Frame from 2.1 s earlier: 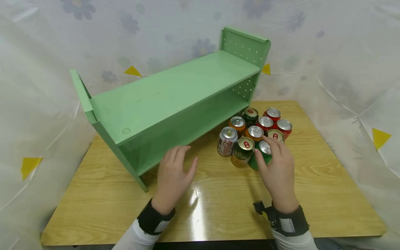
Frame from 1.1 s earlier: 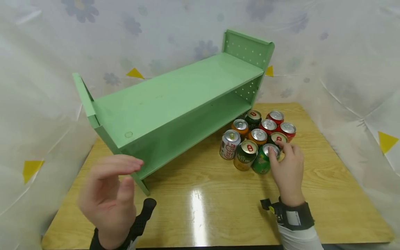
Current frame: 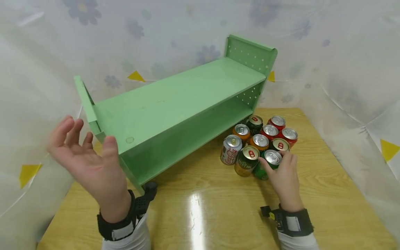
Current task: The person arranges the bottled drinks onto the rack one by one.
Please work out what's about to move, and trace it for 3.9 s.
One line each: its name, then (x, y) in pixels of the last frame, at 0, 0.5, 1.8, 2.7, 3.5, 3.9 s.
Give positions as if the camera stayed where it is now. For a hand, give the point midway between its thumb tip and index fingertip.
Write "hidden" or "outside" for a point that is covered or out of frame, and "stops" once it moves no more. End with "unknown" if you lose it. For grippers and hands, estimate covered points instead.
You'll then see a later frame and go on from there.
green Sprite can: (267, 165) (267, 165) (269, 165) (280, 151) (272, 114) (265, 97)
left hand: (91, 127) (103, 121) (99, 123) stops
right hand: (273, 156) (271, 160) (272, 160) (285, 145) (274, 108) (267, 89)

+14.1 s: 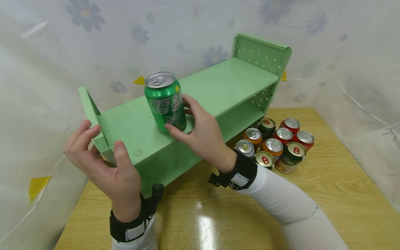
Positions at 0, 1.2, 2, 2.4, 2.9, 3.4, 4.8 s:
green Sprite can: (166, 103) (138, 115) (130, 117) stops
right hand: (174, 111) (149, 124) (142, 126) (156, 118) (186, 111) (213, 119) (237, 148)

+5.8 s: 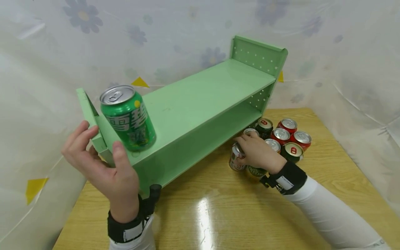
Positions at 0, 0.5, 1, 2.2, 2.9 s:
white Coca-Cola can: (238, 157) (237, 157) (238, 157) (243, 150) (254, 134)
right hand: (238, 151) (240, 153) (240, 152) (242, 143) (251, 126)

